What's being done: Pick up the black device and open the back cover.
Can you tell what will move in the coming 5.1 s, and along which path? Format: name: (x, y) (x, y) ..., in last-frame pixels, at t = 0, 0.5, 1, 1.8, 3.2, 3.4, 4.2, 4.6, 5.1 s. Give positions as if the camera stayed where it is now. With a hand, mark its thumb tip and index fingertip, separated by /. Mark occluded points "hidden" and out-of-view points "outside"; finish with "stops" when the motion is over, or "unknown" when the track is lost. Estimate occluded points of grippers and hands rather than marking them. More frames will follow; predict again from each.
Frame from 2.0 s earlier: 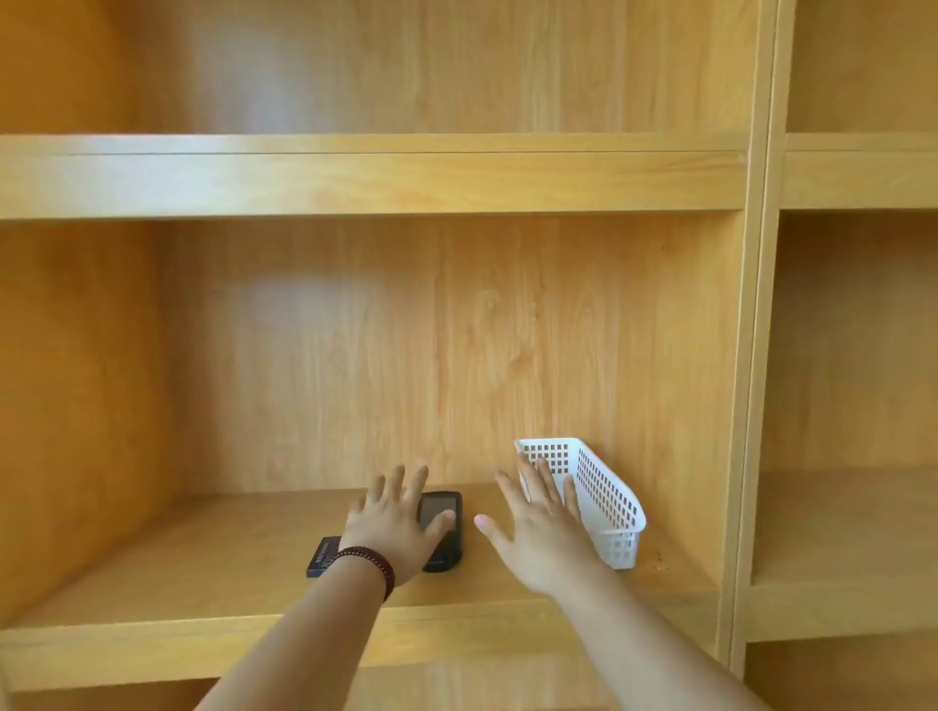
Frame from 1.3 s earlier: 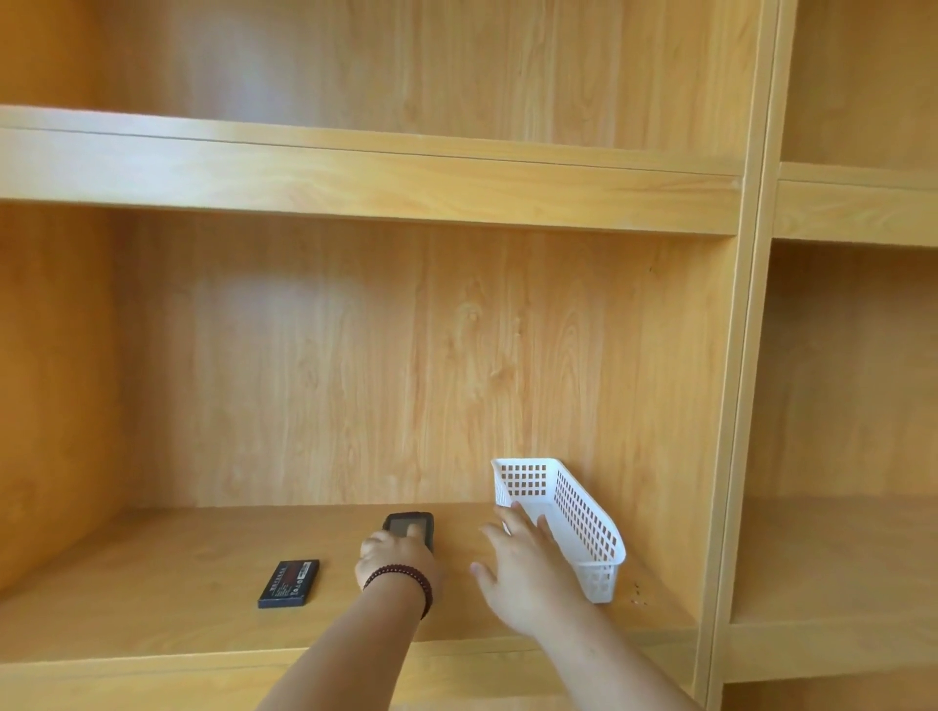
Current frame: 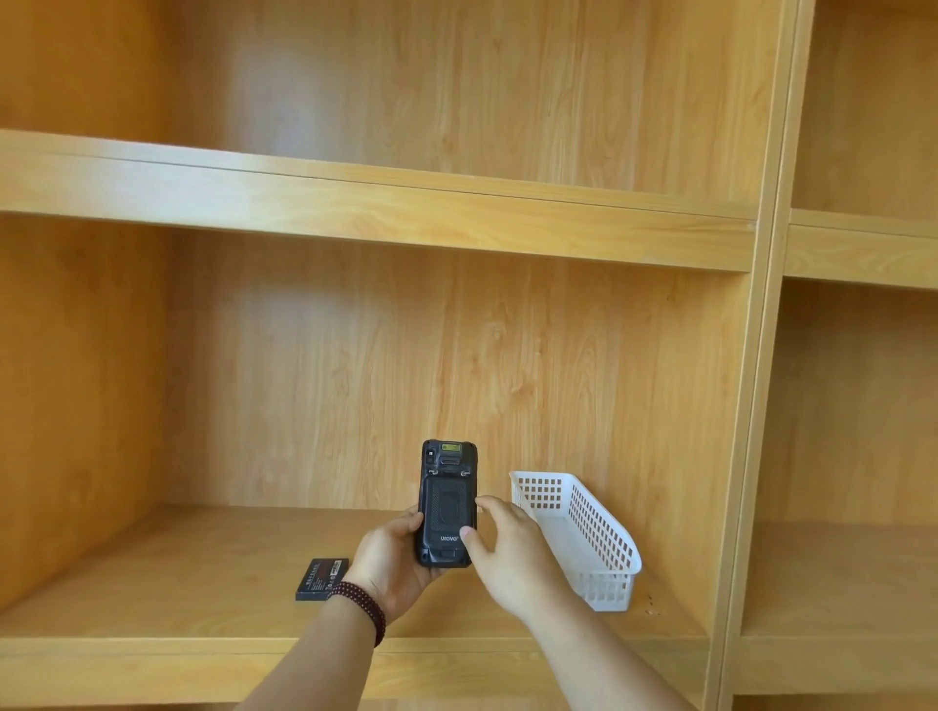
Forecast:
black handheld device: (447, 503) (448, 509) (448, 517) (440, 525) (448, 513) (453, 509) (458, 514) (450, 519) (463, 514)
black back cover: (448, 512) (449, 521) (450, 530) (440, 537) (451, 526) (456, 522) (460, 529) (450, 532) (462, 528)
left hand: (421, 519)/(449, 509) (425, 466)/(430, 452) (426, 466)/(433, 450) (424, 469)/(434, 455) (427, 462)/(434, 445) (431, 459)/(438, 440) (441, 463)/(444, 441) (431, 465)/(438, 446) (437, 474)/(445, 438)
right hand: (463, 524)/(472, 492) (464, 519)/(457, 508) (469, 493)/(480, 473) (471, 507)/(479, 497) (458, 492)/(462, 474) (465, 483)/(467, 469) (478, 476)/(473, 479) (465, 487)/(472, 481) (467, 503)/(457, 492)

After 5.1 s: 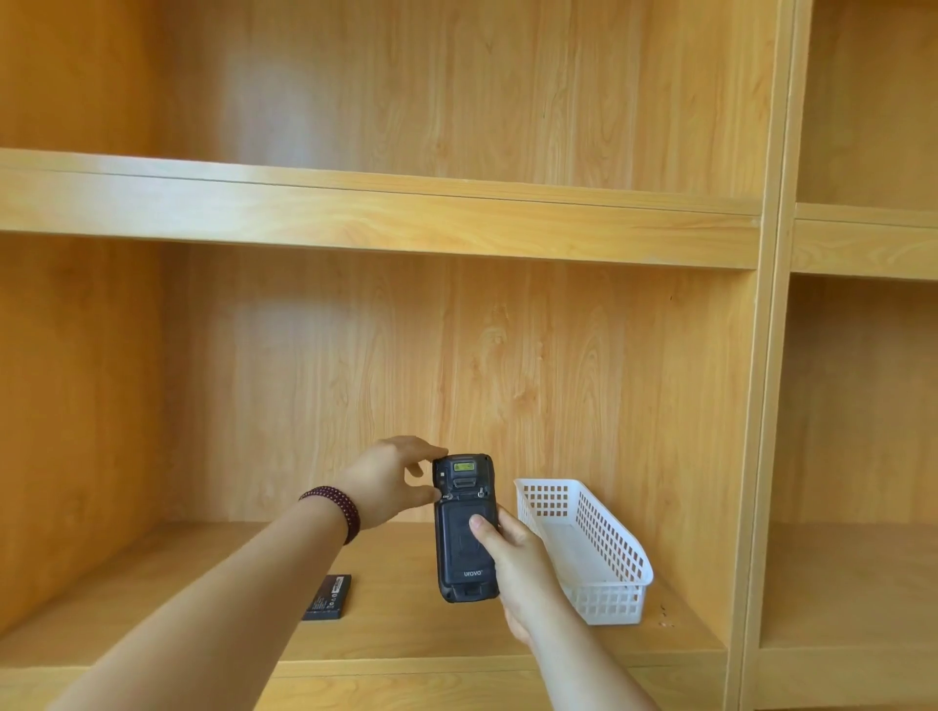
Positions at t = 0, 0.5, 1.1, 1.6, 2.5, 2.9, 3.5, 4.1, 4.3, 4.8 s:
black handheld device: (466, 528) (464, 536) (458, 533) (463, 537) (466, 536) (465, 536) (458, 520) (449, 523) stops
black back cover: (466, 542) (464, 551) (458, 548) (465, 551) (468, 549) (466, 548) (459, 534) (451, 537) stops
left hand: (439, 486)/(447, 449) (444, 493)/(449, 456) (436, 473)/(435, 457) (433, 498)/(433, 465) (440, 484)/(440, 457) (442, 480)/(433, 474) (434, 462)/(439, 448) (430, 467)/(433, 455) stops
right hand: (471, 516)/(460, 504) (470, 525)/(459, 512) (464, 522)/(453, 508) (470, 523)/(457, 510) (474, 521)/(460, 509) (471, 522)/(457, 509) (465, 508)/(450, 498) (454, 581)/(443, 516) (447, 576)/(436, 508) (430, 556)/(445, 484)

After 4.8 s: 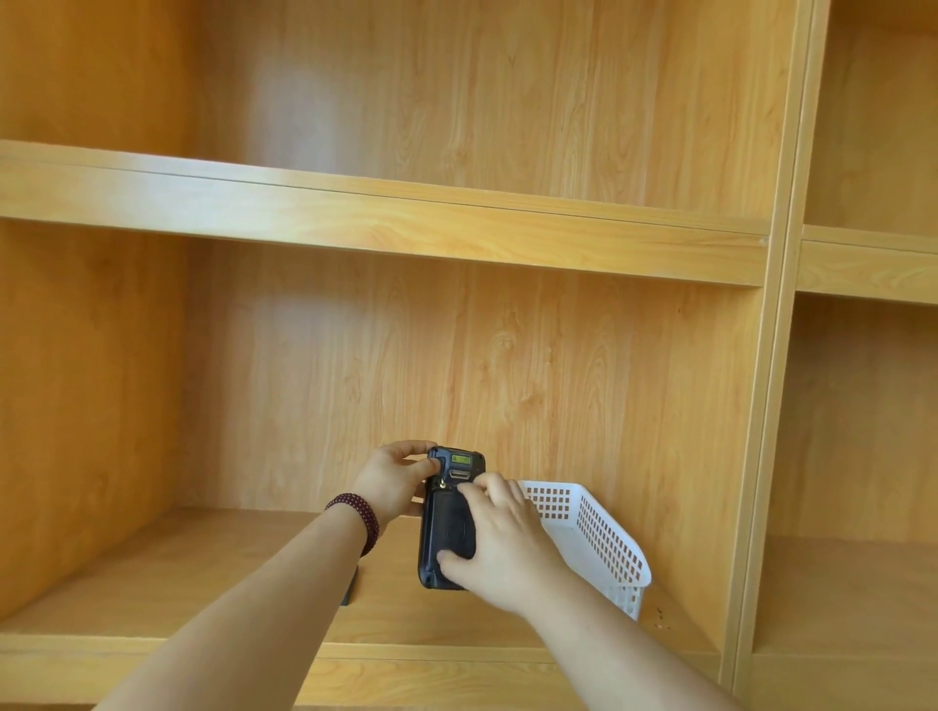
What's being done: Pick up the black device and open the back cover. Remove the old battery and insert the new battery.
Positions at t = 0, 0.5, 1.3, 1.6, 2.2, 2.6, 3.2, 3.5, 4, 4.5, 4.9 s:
black back cover: (453, 528) (463, 522) (496, 519) (484, 582) (501, 606) stops
black battery with red label: hidden hidden (437, 530) (433, 528) (443, 527) (439, 536) (440, 532) (441, 527) (439, 520) (538, 475) (568, 526)
left hand: (436, 462)/(439, 450) (448, 466)/(451, 453) (416, 470)/(418, 454) (413, 468)/(416, 454) (425, 464)/(429, 450) (423, 468)/(428, 454) (426, 468)/(431, 454) (424, 464)/(428, 452) (422, 467)/(426, 455) (434, 471)/(436, 459) (436, 473)/(439, 459)
right hand: (439, 547)/(455, 480) (426, 523)/(469, 489) (482, 513)/(494, 514) (475, 584)/(494, 577) (434, 533)/(434, 497) (447, 591)/(437, 546) (451, 593)/(440, 541) (430, 557)/(434, 515) (423, 526)/(446, 505) (522, 483)/(541, 475) (565, 532)/(572, 530)

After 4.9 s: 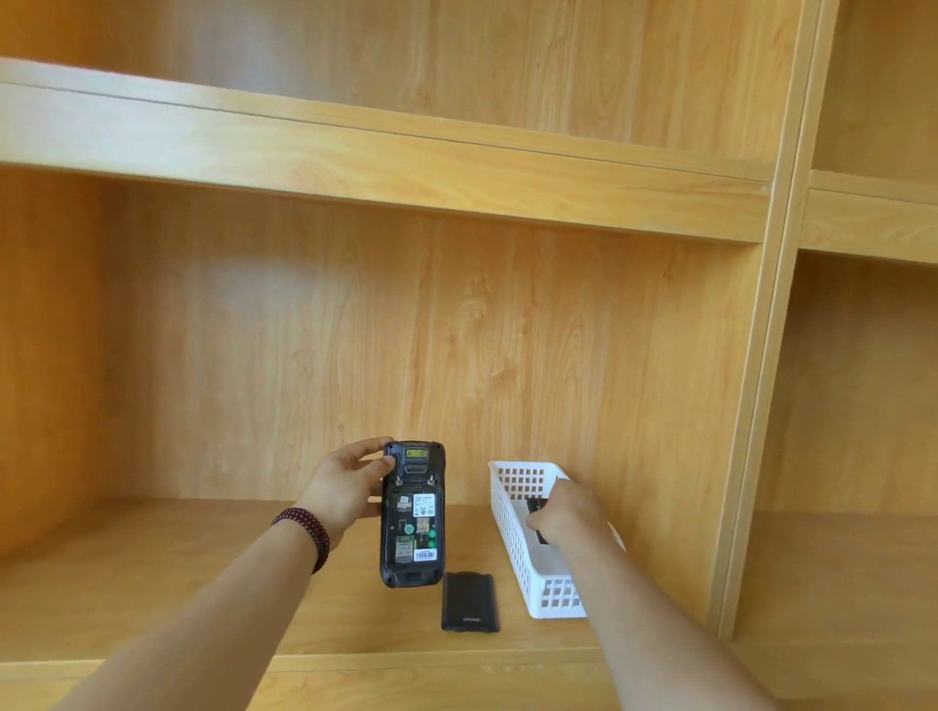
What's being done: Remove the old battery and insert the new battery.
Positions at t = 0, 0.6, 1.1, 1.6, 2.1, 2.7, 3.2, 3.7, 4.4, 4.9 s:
black handheld device: (413, 513) (409, 511) (408, 507) (398, 519) (393, 527) (390, 526) (389, 523) (406, 512) (414, 515) (414, 512)
black battery with red label: (538, 515) (540, 555) stops
black battery with red label: (277, 593) (277, 593) (277, 593) (277, 593) (282, 591) (280, 595) (310, 489) (392, 524) (405, 536) (406, 530)
left hand: (391, 458)/(395, 443) (388, 455)/(391, 439) (388, 447)/(394, 431) (296, 543)/(260, 571) (301, 597)/(280, 582) (298, 591)/(282, 577) (341, 488)/(314, 482) (408, 529)/(395, 501) (415, 562)/(424, 504) (421, 547)/(426, 502)
right hand: (536, 518)/(544, 516) (539, 503)/(539, 512) (434, 477)/(416, 480) (422, 494)/(409, 494) (418, 500)/(403, 500) (414, 498)/(399, 499) (412, 495)/(398, 494) (426, 489)/(414, 492) (436, 489)/(421, 490) (435, 485)/(420, 492)

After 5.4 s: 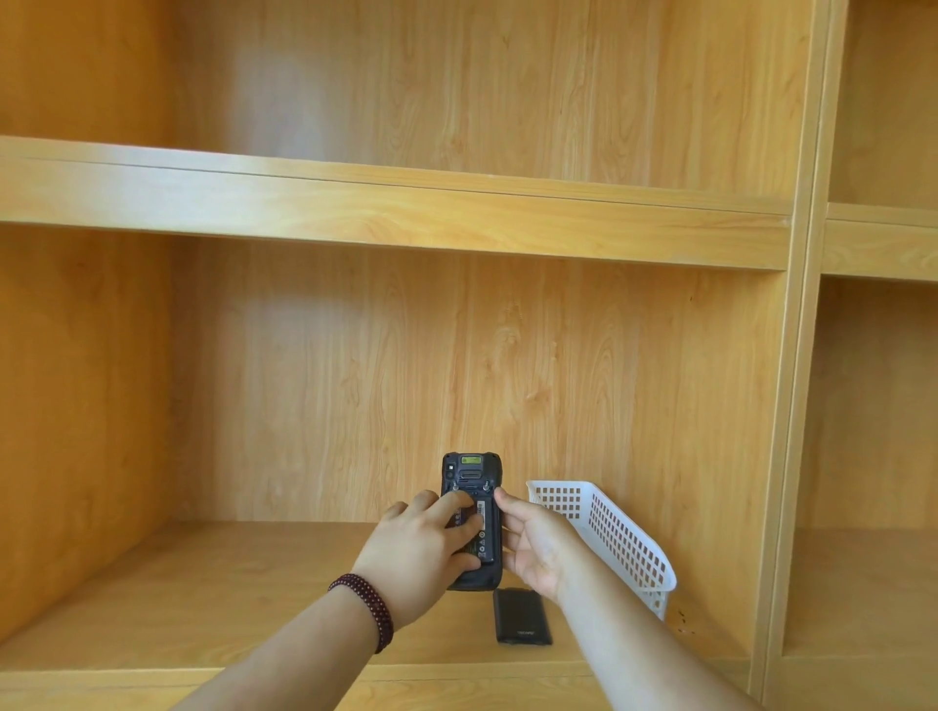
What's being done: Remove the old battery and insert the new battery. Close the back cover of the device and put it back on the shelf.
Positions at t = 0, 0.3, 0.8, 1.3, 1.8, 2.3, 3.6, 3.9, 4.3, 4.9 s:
black handheld device: (471, 520) (466, 509) (461, 506) (451, 508) (453, 520) (442, 512) (439, 521) (438, 517) (454, 517) (451, 514)
black back cover: (520, 616) (520, 616) (520, 616) (520, 616) (520, 616) (520, 616) (506, 603) (513, 466) (466, 518) (458, 527)
black battery with red label: (473, 532) (466, 520) (461, 518) (451, 521) (453, 534) (444, 525) (440, 535) (439, 531) hidden hidden
left hand: (475, 562)/(474, 535) (462, 527)/(431, 491) (450, 521)/(444, 505) (441, 506)/(438, 482) (443, 505)/(438, 490) (431, 497)/(428, 482) (428, 508)/(425, 492) (427, 504)/(424, 487) (436, 506)/(441, 488) (431, 505)/(439, 481)
right hand: (491, 492)/(474, 498) (488, 485)/(471, 485) (464, 514)/(462, 483) (456, 510)/(453, 484) (459, 516)/(451, 499) (519, 587)/(519, 586) (504, 581)/(519, 586) (529, 457)/(528, 440) (473, 498)/(476, 493) (464, 502)/(463, 499)

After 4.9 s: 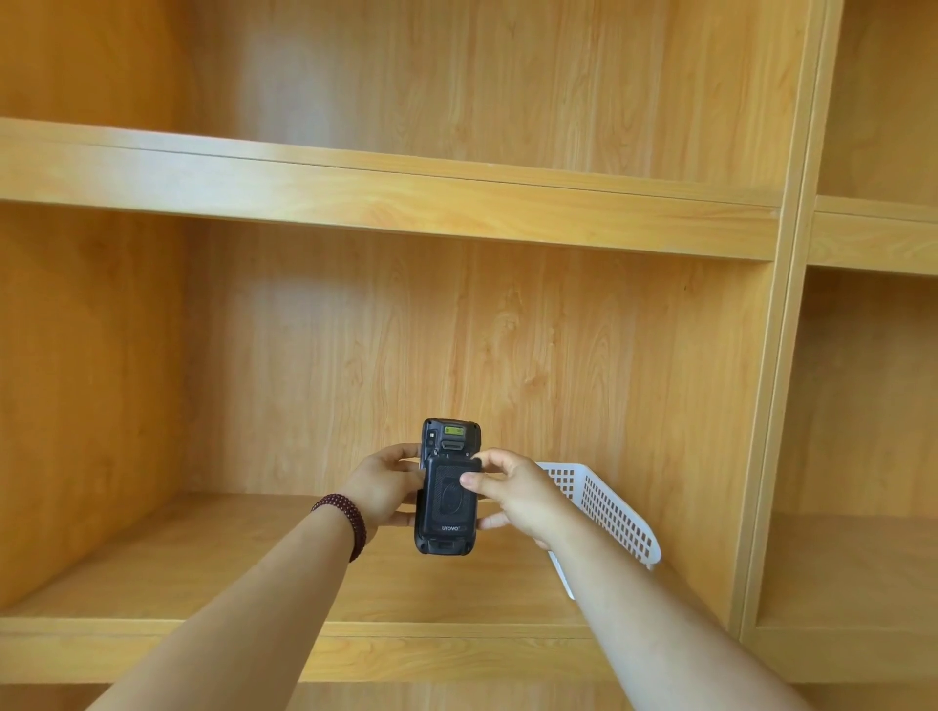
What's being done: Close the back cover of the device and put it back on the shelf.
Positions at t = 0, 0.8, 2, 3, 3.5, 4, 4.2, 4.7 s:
left hand: (429, 478)/(437, 456) (423, 464)/(435, 465) (443, 462)/(448, 457) (455, 466)/(449, 456) (447, 472)/(443, 461) stops
right hand: (460, 475)/(459, 473) (464, 486)/(463, 477) (468, 463)/(463, 462) (471, 471)/(465, 468) (472, 480)/(473, 465) (470, 476)/(470, 457) (468, 478)/(469, 457) (473, 480)/(480, 460)

